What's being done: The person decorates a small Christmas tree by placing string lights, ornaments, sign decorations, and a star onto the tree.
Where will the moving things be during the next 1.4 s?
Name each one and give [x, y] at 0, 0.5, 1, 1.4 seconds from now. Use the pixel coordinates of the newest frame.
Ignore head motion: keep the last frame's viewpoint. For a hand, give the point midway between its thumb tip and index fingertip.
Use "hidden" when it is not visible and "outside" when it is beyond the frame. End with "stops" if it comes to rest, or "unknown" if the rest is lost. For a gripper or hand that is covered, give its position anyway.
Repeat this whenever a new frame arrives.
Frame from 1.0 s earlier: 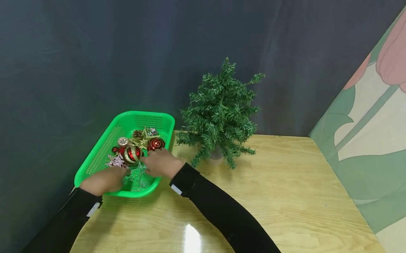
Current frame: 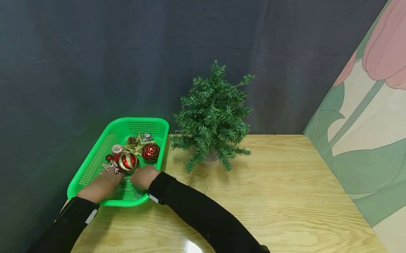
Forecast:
clear string lights with round bulbs: [128, 187] [125, 174] [129, 156] [155, 141]
right hand: [143, 186] [137, 171] [149, 146] [170, 135]

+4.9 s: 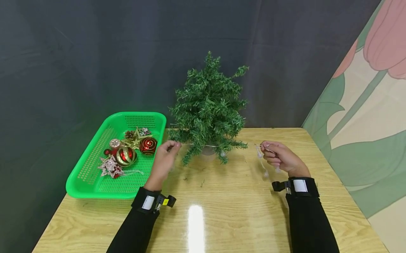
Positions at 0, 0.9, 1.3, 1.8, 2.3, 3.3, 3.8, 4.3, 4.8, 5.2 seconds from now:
clear string lights with round bulbs: [244, 146] [254, 145] [252, 153] [263, 162] [268, 163] [259, 174] [263, 166] [262, 162] [251, 171] [248, 179]
left hand: [185, 145] [189, 150] [189, 148] [189, 147] [188, 149] [254, 168] [238, 165] [239, 151] [240, 152] [248, 170]
right hand: [269, 148] [264, 133] [284, 134] [304, 148] [288, 154] [261, 162] [282, 146] [298, 150] [276, 148] [264, 138]

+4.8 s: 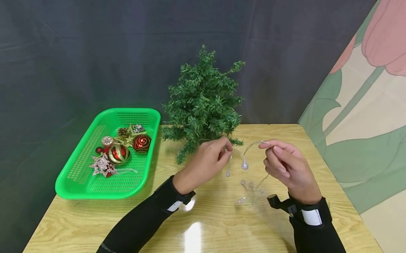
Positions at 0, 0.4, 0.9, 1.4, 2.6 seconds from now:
clear string lights with round bulbs: [247, 171] [244, 178] [240, 162] [224, 152] [223, 54]
left hand: [236, 151] [244, 168] [230, 187] [192, 171] [171, 34]
right hand: [272, 147] [260, 137] [272, 127] [274, 129] [287, 97]

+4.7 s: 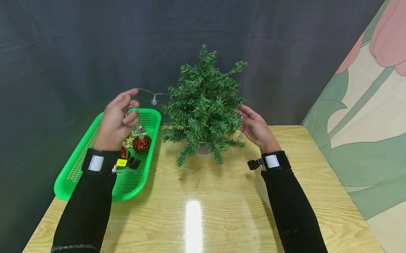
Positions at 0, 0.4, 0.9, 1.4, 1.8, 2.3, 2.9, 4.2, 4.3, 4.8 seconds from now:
clear string lights with round bulbs: [154, 98] [169, 117] [178, 138] [190, 146] [196, 155] [204, 149] [206, 145] [218, 145] [219, 144] [217, 138]
left hand: [138, 91] [164, 120] [195, 146] [205, 144] [204, 149] [200, 147] [198, 143] [194, 138] [194, 140] [188, 138]
right hand: [246, 111] [244, 115] [235, 159] [208, 173] [245, 162] [269, 148] [276, 146] [296, 139] [296, 143] [299, 136]

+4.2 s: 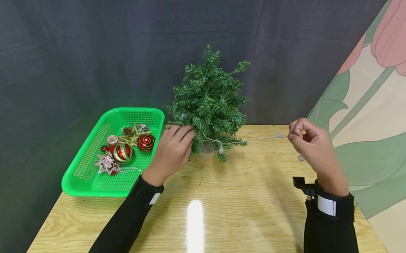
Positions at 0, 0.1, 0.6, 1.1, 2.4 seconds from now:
clear string lights with round bulbs: [221, 143] [222, 142] [221, 136] [221, 123] [228, 127]
left hand: [198, 137] [198, 139] [192, 136] [192, 121] [197, 132]
right hand: [298, 138] [298, 141] [301, 134] [295, 98] [275, 44]

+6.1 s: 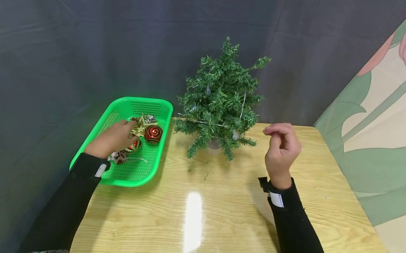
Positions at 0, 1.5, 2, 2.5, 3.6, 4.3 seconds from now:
red and gold striped ball ornament: hidden [135, 146] [136, 165] [170, 171] [174, 139] [182, 142]

